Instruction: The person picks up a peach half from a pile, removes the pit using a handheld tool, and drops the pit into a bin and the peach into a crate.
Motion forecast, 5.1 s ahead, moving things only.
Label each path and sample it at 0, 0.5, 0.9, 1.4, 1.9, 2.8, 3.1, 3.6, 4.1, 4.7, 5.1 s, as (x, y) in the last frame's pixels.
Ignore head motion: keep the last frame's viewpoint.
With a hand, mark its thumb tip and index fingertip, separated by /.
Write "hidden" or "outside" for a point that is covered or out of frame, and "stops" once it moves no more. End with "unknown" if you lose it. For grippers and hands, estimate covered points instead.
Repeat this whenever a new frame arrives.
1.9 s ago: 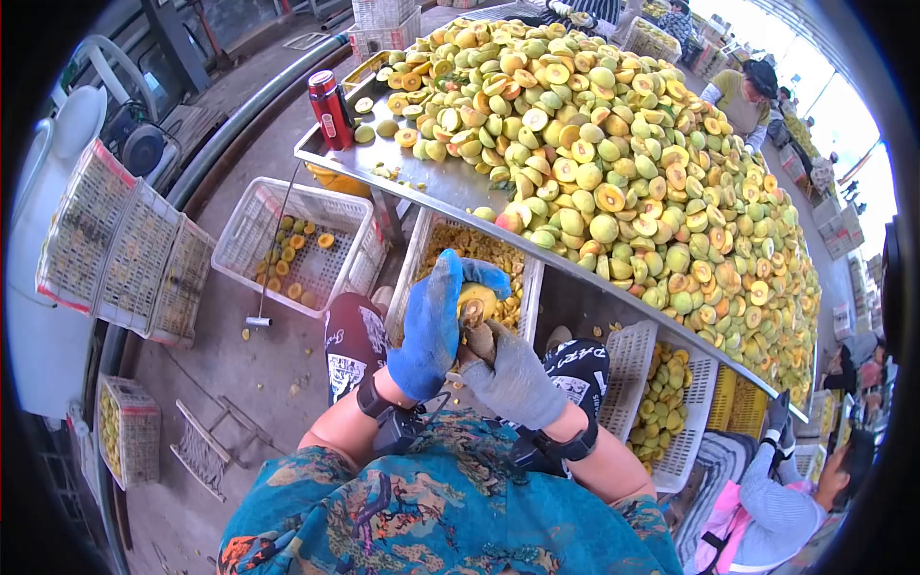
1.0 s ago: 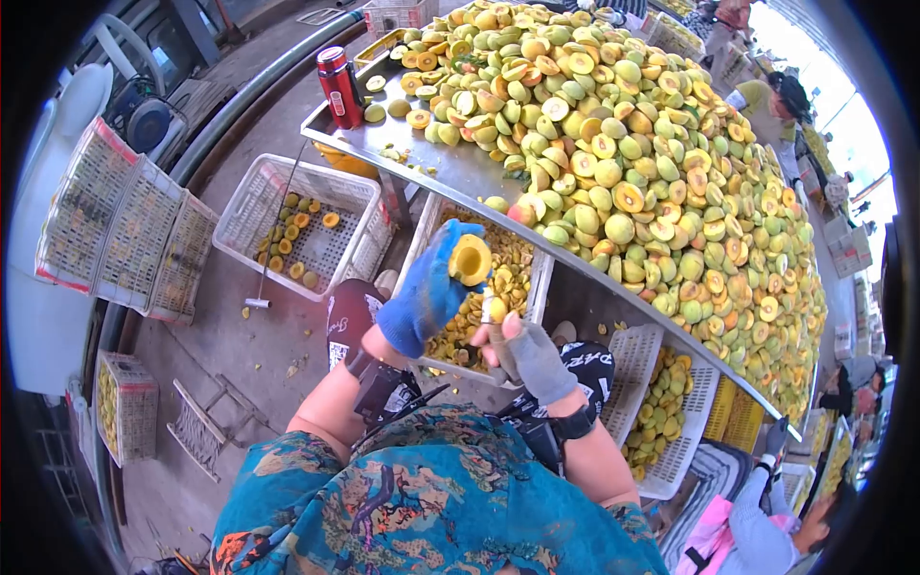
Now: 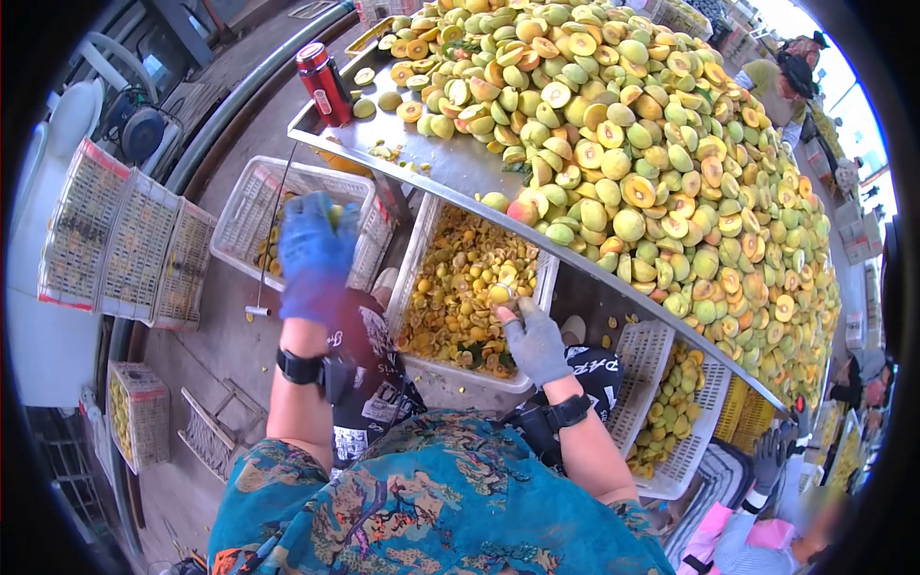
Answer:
pitting tool with wooden handle: (513, 305) (518, 316) (537, 316) (515, 318) (501, 342) (501, 354) (512, 333) (498, 316) (513, 320) (515, 326) (523, 310)
green-skinned peach half: (493, 203) (500, 197) (489, 169) (506, 285) (496, 316) (510, 307) (475, 290) (463, 317) hidden hidden hidden
red-blushed peach half: (522, 211) (522, 211) (522, 211) (522, 211) (522, 211) (522, 211) (522, 211) (522, 211) (522, 211) (532, 203) (481, 240)
left hand: (345, 208)/(325, 202) (501, 198)/(506, 187) (499, 184)/(497, 167) (475, 245)/(521, 257) (472, 266)/(513, 291) (503, 248)/(535, 291) (469, 251)/(486, 260) (458, 276)/(468, 276) (355, 229)/(333, 214) (541, 218)/(516, 203) (453, 210)/(489, 202)
right hand: (503, 310)/(515, 311) (512, 315)/(517, 318) (527, 325)/(532, 315) (498, 336)/(518, 321) (482, 353)/(505, 341) (512, 348)/(479, 368) (516, 335)/(490, 338) (487, 325)/(504, 307) (504, 325)/(520, 323) (507, 335)/(523, 332) (504, 322)/(516, 318)

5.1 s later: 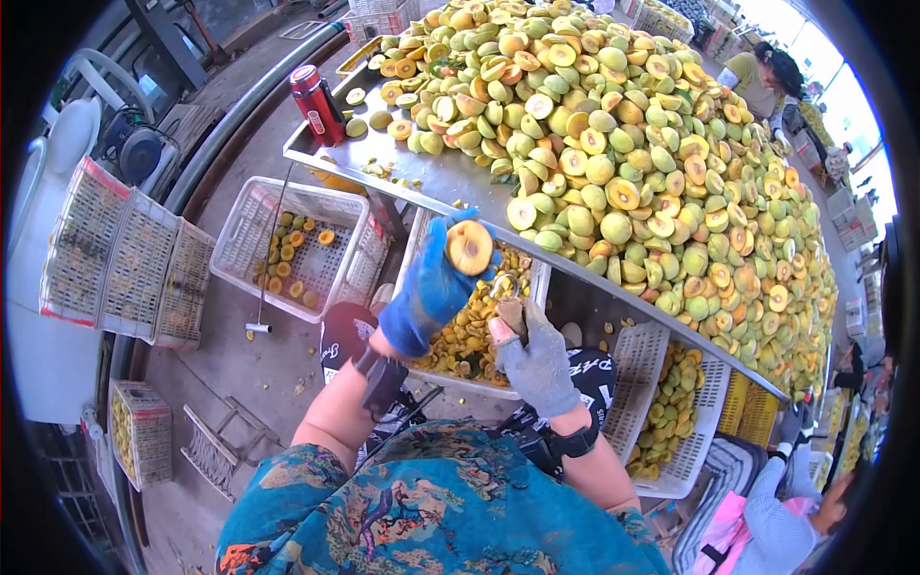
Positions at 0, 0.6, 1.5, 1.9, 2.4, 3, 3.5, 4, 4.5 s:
pitting tool with wooden handle: (512, 312) (475, 344) (465, 386) (464, 380) (476, 343) (510, 304) (496, 322) (479, 307) (501, 318)
red-blushed peach half: (469, 247) (452, 324) (439, 378) (464, 359) (460, 293) (456, 336) (455, 299) (451, 293) hidden
left hand: (441, 219)/(475, 211) (429, 314)/(460, 286) (445, 325)/(481, 356) (492, 333)/(483, 353) (462, 268)/(475, 272) (461, 293)/(473, 298) (456, 292)/(461, 270) (451, 297)/(444, 273) (427, 220)/(415, 187)
right hand: (494, 323)/(506, 320) (458, 364)/(477, 340) (448, 404)/(454, 401) (446, 395)/(454, 411) (462, 360)/(459, 354) (502, 309)/(513, 296) (485, 335)/(496, 316) (471, 321)/(485, 299) (493, 327)/(507, 318)

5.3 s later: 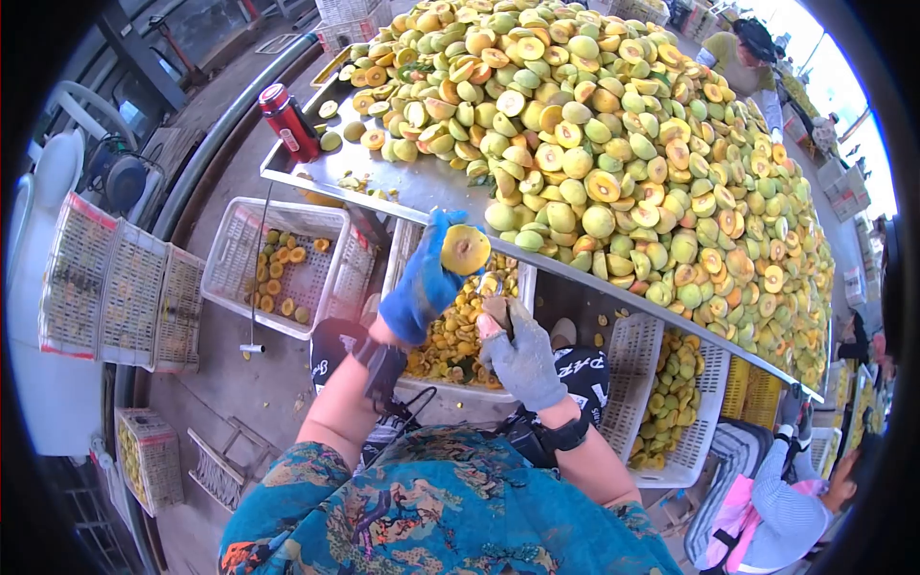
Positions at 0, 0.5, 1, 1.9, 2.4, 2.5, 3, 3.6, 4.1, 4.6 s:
pitting tool with wooden handle: (494, 308) (460, 342) (463, 364) (471, 351) (466, 334) (468, 332) (505, 320) (504, 335) (478, 316) (461, 348)
yellow peach half: (464, 250) (447, 315) (454, 339) (426, 312) (431, 337) (433, 340) (301, 256) hidden hidden hidden
yellow-green peach half: hidden hidden hidden (464, 196) (464, 196) (464, 196) (464, 196) (479, 188) (451, 285) (433, 332)
left hand: (480, 262)/(470, 224) (417, 316)/(445, 283) (409, 312)/(457, 300) (432, 313)/(427, 271) (419, 307)/(421, 304) (425, 303)/(429, 309) (309, 261)/(282, 243) (476, 201)/(484, 175) (463, 286)/(460, 248) (423, 306)/(451, 297)
right hand: (480, 321)/(489, 313) (441, 357)/(466, 339) (447, 380)/(465, 355) (488, 327)/(450, 362) (456, 349)/(470, 327) (459, 344)/(475, 324) (495, 326)/(512, 312) (496, 348)/(508, 334) (473, 333)/(489, 309) (449, 366)/(470, 346)

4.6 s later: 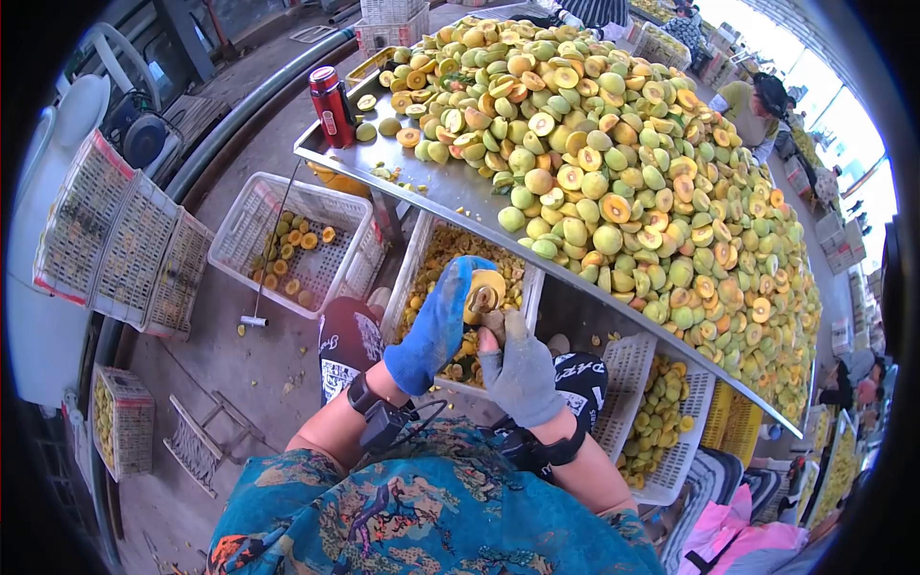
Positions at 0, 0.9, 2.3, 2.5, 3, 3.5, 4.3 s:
pitting tool with wooden handle: (493, 321) (469, 349) (502, 310) (516, 312) (533, 311) (519, 285) (496, 326)
yellow-green peach half: (484, 292) (474, 319) (430, 252) (340, 194) hidden hidden hidden
yellow-green peach half: (522, 197) (522, 197) (522, 197) (522, 197) (509, 182) (496, 233) (495, 294)
left hand: (471, 274)/(490, 273) (493, 289)/(489, 316) (421, 259)/(417, 242) (340, 199)/(332, 194) (530, 210)/(522, 181) (499, 224)/(505, 213) (471, 255)/(510, 275)
right hand: (480, 337)/(502, 320) (465, 356)/(467, 368) (481, 315)/(492, 308) (496, 318)/(513, 308) (521, 315)/(527, 315) (508, 292)/(514, 285) (480, 340)/(492, 325)

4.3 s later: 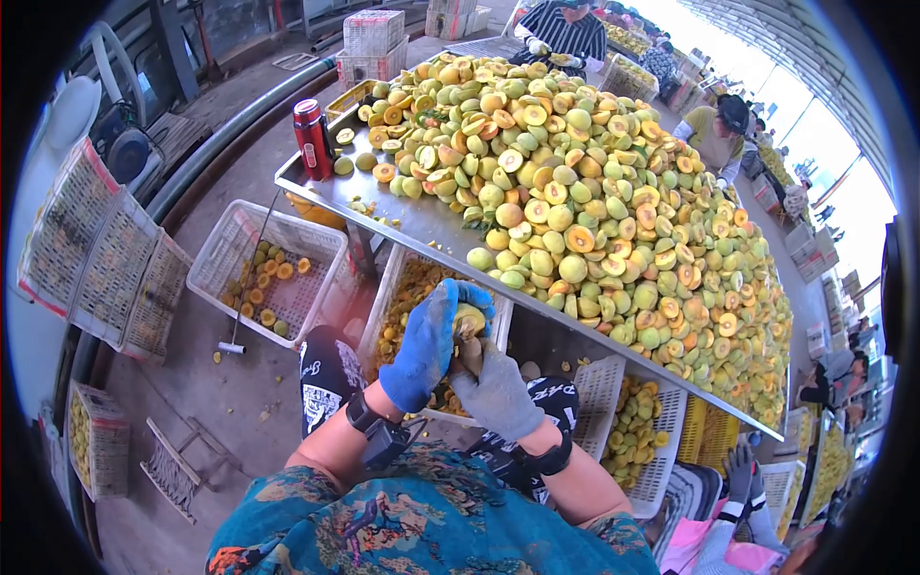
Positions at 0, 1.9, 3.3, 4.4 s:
pitting tool with wooden handle: (469, 349) (478, 324) (494, 318) (466, 361)
yellow-green peach half: (467, 319) (423, 310) hidden hidden
green peach half: (480, 259) (480, 259) (470, 269) (469, 331)
left hand: (445, 285)/(481, 303) (403, 278)/(425, 285) (489, 287)/(482, 248) (454, 300)/(483, 316)
right hand: (454, 362)/(465, 349) (475, 320)/(481, 327) (483, 326)/(487, 321) (453, 378)/(465, 359)

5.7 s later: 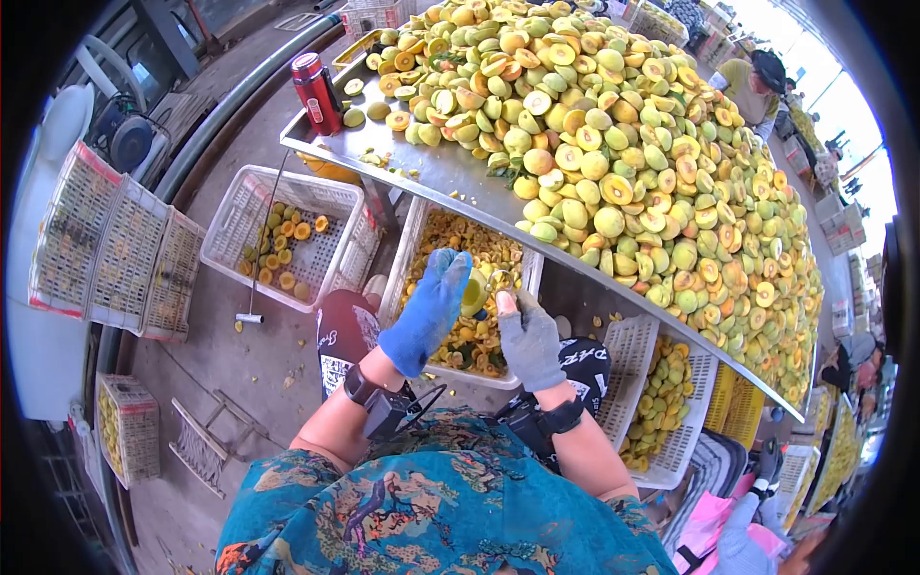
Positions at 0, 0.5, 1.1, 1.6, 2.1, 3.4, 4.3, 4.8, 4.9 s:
pitting tool with wooden handle: (507, 293) (490, 293) (487, 306) (511, 302) (545, 296) (537, 349) (521, 344) stops
green peach half: (471, 292) (449, 296) hidden hidden hidden hidden hidden hidden hidden
orange-fleshed peach half: hidden hidden hidden (500, 190) (529, 255) (560, 316) (537, 321) (542, 331) (547, 333)
left hand: (467, 268)/(466, 263) (443, 268)/(446, 271) (527, 174)/(538, 138) (497, 197)/(510, 179) (542, 267)/(540, 231) (556, 314)/(564, 292) (524, 298)/(544, 295) (543, 303)/(551, 309) (548, 301)/(555, 311)
right hand: (501, 297)/(506, 303) (485, 295)/(497, 296) (489, 300)/(477, 322) (499, 298)/(484, 310) (535, 306)/(539, 299) (512, 362)/(517, 336) (506, 366)/(507, 349) (507, 362)/(506, 342) (509, 368)/(505, 350)

